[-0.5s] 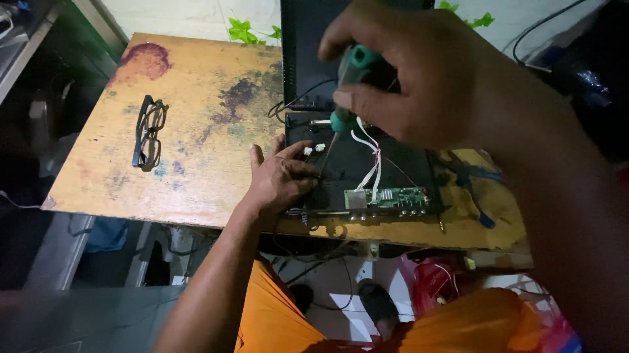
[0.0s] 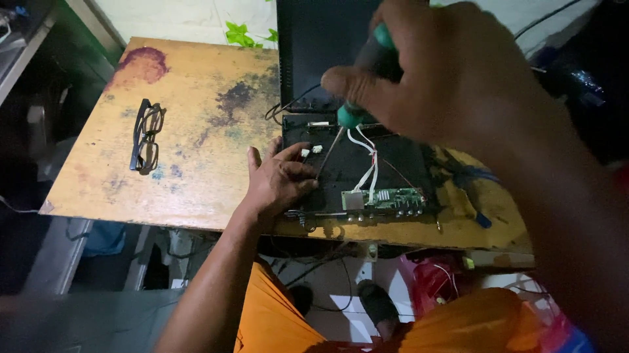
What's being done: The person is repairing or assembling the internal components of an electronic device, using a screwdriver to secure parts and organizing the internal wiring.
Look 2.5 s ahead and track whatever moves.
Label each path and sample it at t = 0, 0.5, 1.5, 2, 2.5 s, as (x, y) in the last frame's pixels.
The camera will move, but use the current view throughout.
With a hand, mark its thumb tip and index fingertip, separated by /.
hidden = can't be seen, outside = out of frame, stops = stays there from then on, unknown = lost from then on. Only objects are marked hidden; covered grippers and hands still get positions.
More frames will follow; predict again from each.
green and black screwdriver: (350, 114) (344, 127) (344, 116) (343, 125) (334, 115)
right hand: (332, 86)/(381, 38) (368, 127)/(312, 72) (326, 94)/(353, 38) (355, 120)/(321, 44) (342, 96)/(310, 4)

